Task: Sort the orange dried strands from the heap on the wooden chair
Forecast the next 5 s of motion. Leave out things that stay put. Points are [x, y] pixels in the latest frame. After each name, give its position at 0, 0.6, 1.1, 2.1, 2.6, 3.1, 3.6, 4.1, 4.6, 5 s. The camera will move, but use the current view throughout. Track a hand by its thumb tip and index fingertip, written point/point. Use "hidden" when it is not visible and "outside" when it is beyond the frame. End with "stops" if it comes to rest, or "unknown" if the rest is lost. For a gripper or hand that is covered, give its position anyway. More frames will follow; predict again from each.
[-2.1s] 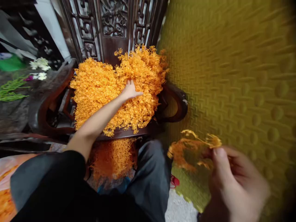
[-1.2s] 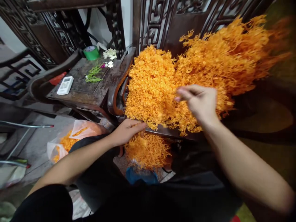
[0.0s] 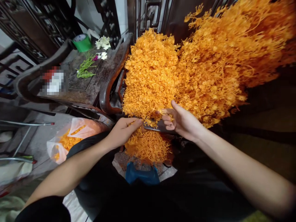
orange dried strand: [150, 120] [143, 143] [133, 154] [151, 119] [150, 121] [141, 122] [145, 124] [141, 124] [135, 118] [143, 121]
left hand: [143, 120]/[142, 131] [147, 124]/[152, 134] [134, 122]/[149, 123] [148, 98]/[144, 93] [154, 109]/[151, 107] [138, 92]/[137, 97] [148, 109]/[145, 101] [146, 129]/[139, 110] [142, 115]/[133, 103] [146, 113]/[133, 106]
right hand: [164, 108]/[161, 115] [170, 113]/[165, 107] [191, 92]/[200, 99] [177, 99]/[180, 105] [150, 121]/[156, 118] [155, 135]/[161, 146] [149, 125]/[154, 120] [144, 123]/[153, 122] [161, 103]/[163, 106] [144, 123]/[148, 122]

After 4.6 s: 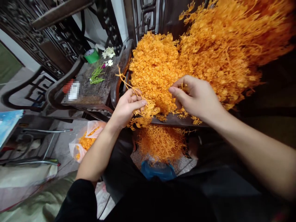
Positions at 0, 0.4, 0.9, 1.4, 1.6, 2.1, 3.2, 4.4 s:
orange dried strand: [144, 106] [152, 109] [150, 112] [159, 107] [155, 109] [161, 108] [164, 114] [176, 105]
left hand: [150, 102]/[141, 95] [154, 99]/[141, 97] [157, 102]/[144, 100] [164, 115]/[156, 101] [160, 111]/[154, 102] [165, 115]/[160, 105] [166, 112]/[158, 107] [155, 102]/[163, 88]
right hand: [167, 90]/[169, 93] [153, 109]/[157, 110] [156, 115]/[155, 107] [176, 93]/[187, 95] [194, 80]/[204, 82] [166, 111]/[165, 111] [192, 94]/[191, 90] unknown

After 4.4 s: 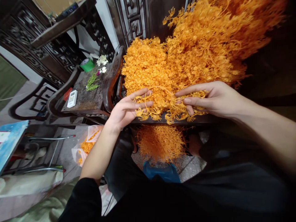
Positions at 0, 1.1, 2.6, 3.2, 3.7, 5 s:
orange dried strand: [160, 106] [142, 104] [156, 117] [156, 118] hidden hidden
left hand: [140, 105]/[148, 91] [146, 105]/[140, 98] [157, 116]/[157, 118] [154, 111]/[161, 113] [147, 104]/[154, 105] [150, 101]/[140, 94]

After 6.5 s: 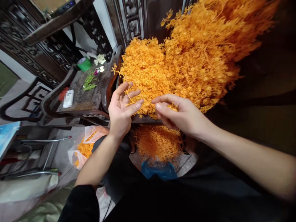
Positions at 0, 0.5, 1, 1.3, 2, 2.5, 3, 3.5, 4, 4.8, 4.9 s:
orange dried strand: [126, 91] [128, 93] [134, 110] hidden hidden hidden hidden hidden hidden hidden hidden
branched orange dried strand: hidden hidden hidden [166, 109] [148, 113] [149, 121] [141, 119] [144, 120] [145, 118] stops
left hand: [144, 104]/[129, 84] [141, 99]/[127, 85] [138, 117]/[131, 100] [150, 144]/[155, 145] [154, 120]/[150, 107] [151, 110]/[148, 115] [142, 112]/[138, 114] [148, 114]/[144, 117] [147, 113]/[144, 118] [153, 115]/[148, 117] [152, 115]/[147, 118]
right hand: [153, 108]/[153, 106] [150, 109]/[154, 115] [144, 111]/[143, 117] [155, 105]/[159, 108] [150, 115]/[149, 102] [154, 105]/[158, 108] [171, 88]/[176, 89] [151, 116]/[150, 115] [171, 93]/[170, 91] [163, 93]/[158, 88] [163, 97]/[158, 85]

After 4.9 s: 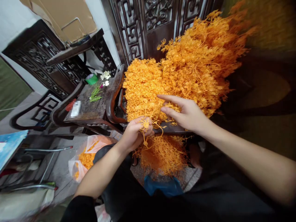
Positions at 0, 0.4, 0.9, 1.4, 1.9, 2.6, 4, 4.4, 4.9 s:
branched orange dried strand: [147, 127] [149, 122] [142, 121] [144, 124] [140, 124] [146, 124] [142, 133] [143, 128] [151, 131]
left hand: [151, 125]/[147, 127] [153, 123]/[148, 126] [146, 118]/[144, 121] [149, 121]/[147, 123] [145, 121]/[141, 126] [148, 120]/[144, 124] [141, 121]/[135, 126] [140, 120]/[134, 128] [151, 129]/[143, 136]
right hand: [160, 108]/[156, 98] [166, 94]/[170, 101] [183, 82]/[181, 84] [164, 100]/[162, 101] [181, 84]/[180, 88] [168, 98]/[169, 98] [172, 92]/[173, 91] [155, 112]/[149, 104] [164, 96]/[166, 99]

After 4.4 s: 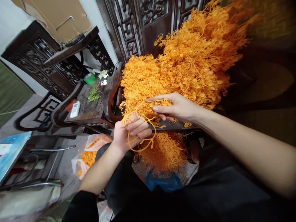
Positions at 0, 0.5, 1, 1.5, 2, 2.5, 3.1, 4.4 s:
branched orange dried strand: [139, 126] [145, 129] [136, 116] [139, 119] [136, 123] [134, 125] [137, 128] [144, 140]
left hand: [135, 118]/[130, 126] [145, 128]/[138, 134] [146, 114]/[132, 120] [149, 120]/[145, 112] [152, 126]/[148, 125] [146, 131]/[145, 132] [138, 129]/[139, 132] [145, 144]/[148, 147]
right hand: [151, 110]/[146, 102] [159, 93]/[162, 96] [157, 113]/[161, 115] [159, 114]/[160, 115] [161, 121]/[161, 123] [156, 120]/[157, 123] [155, 102]/[162, 100] [147, 21]/[145, 10]

